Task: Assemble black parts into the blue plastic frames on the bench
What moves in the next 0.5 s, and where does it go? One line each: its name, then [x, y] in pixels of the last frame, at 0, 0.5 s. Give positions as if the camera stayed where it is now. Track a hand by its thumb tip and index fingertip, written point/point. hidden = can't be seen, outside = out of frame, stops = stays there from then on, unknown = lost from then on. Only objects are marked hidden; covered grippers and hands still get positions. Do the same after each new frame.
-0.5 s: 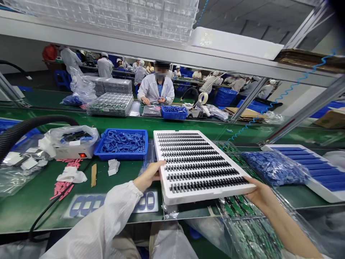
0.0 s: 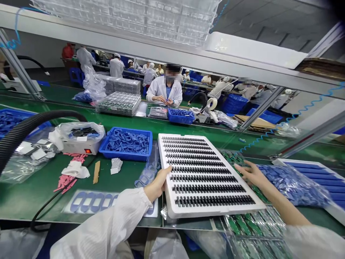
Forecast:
right hand: [234, 168]/[239, 163] [244, 156]/[243, 154]

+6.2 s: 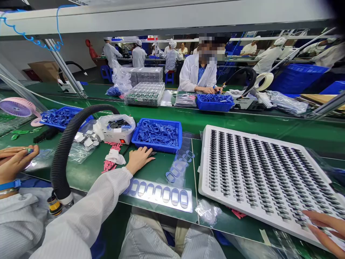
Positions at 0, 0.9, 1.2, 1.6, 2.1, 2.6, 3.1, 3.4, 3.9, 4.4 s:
white foam tray of black parts: hidden [262, 173] [265, 169] [273, 172] [252, 171] [251, 169] [249, 169] [249, 169] [251, 170] [247, 170]
left hand: [154, 157]/[152, 150] [143, 154]/[139, 147] [148, 155]/[142, 147] [205, 190]/[207, 177] [206, 202]/[211, 185] [203, 204]/[209, 188] [200, 204]/[208, 188] [199, 201]/[207, 188] [200, 202]/[208, 188] [206, 183]/[212, 186]

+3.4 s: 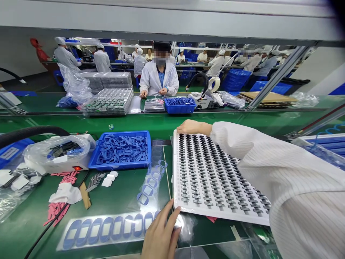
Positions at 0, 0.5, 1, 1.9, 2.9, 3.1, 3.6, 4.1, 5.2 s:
white foam tray of black parts: [214, 172] [216, 172] [214, 171] [221, 167] stops
left hand: [174, 226]/[180, 206] [174, 228]/[180, 207] [178, 202]/[184, 203] [180, 195]/[184, 196] [180, 218]/[176, 195] [181, 218]/[176, 194] [180, 221]/[175, 196] unknown
right hand: [181, 131]/[182, 135] [180, 132]/[180, 135] [183, 131]/[180, 135] [208, 191]/[199, 193] [184, 208]/[188, 208] [184, 208]/[188, 208] [182, 208]/[188, 207] [182, 209]/[188, 208] [182, 207]/[185, 207]

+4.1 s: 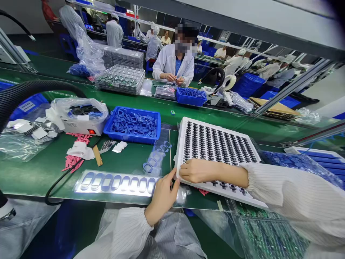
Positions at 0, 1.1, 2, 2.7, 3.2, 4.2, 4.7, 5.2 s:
small stack of black screen parts: hidden hidden hidden hidden hidden hidden [189, 170] [171, 190]
right hand: [183, 176]/[188, 177] [184, 175]/[185, 176] [182, 177]/[185, 177] [184, 175]/[187, 176] [190, 173]/[191, 173] [190, 171]/[189, 173] [193, 167]/[192, 169] [187, 168]/[188, 168]

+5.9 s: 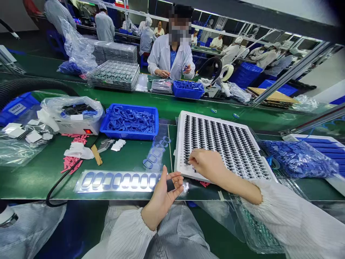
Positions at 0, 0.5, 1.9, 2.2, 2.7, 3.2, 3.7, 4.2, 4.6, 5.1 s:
small stack of black screen parts: [170, 185] [183, 202] [183, 203] [179, 200] [174, 193] [179, 193] [178, 200] [175, 191] stops
left hand: [165, 164]/[178, 173] [180, 178]/[193, 194] [177, 173]/[192, 191] [174, 175]/[188, 190] [168, 170]/[182, 183] [172, 170]/[186, 183] [171, 178]/[180, 186] [167, 169]/[177, 179] [167, 167]/[176, 177] [169, 168]/[178, 176]
right hand: [193, 159]/[193, 163] [186, 194]/[184, 197] [184, 190]/[183, 195] [189, 155]/[190, 156] [189, 155]/[189, 159] [187, 185]/[185, 190] [190, 152]/[190, 154] [189, 153]/[188, 156] [191, 153]/[188, 156] [194, 156]/[192, 159]

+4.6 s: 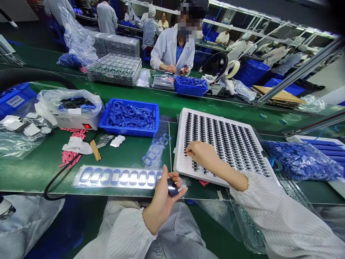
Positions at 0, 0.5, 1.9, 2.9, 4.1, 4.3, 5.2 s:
small stack of black screen parts: [172, 188] [174, 188] [179, 197] [186, 207] [183, 201] stops
left hand: [166, 165]/[175, 175] [168, 166]/[177, 174] [166, 165]/[185, 178] [169, 171]/[197, 189] [169, 168]/[192, 185] [169, 167]/[191, 184] [169, 167]/[195, 187]
right hand: [191, 151]/[189, 154] [195, 155]/[193, 158] [191, 152]/[188, 151] [189, 221]/[184, 198] [212, 186]/[208, 182] [210, 185]/[205, 182] [187, 213]/[179, 186]

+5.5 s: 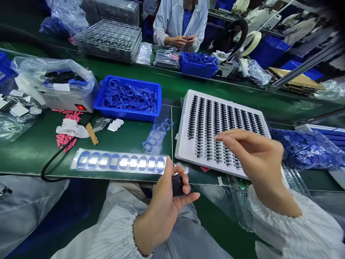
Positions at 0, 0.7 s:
small stack of black screen parts: [177, 186] [171, 180]
left hand: [170, 158]/[184, 171] [166, 158]/[174, 169]
right hand: [218, 144]/[215, 140] [192, 135]/[191, 136]

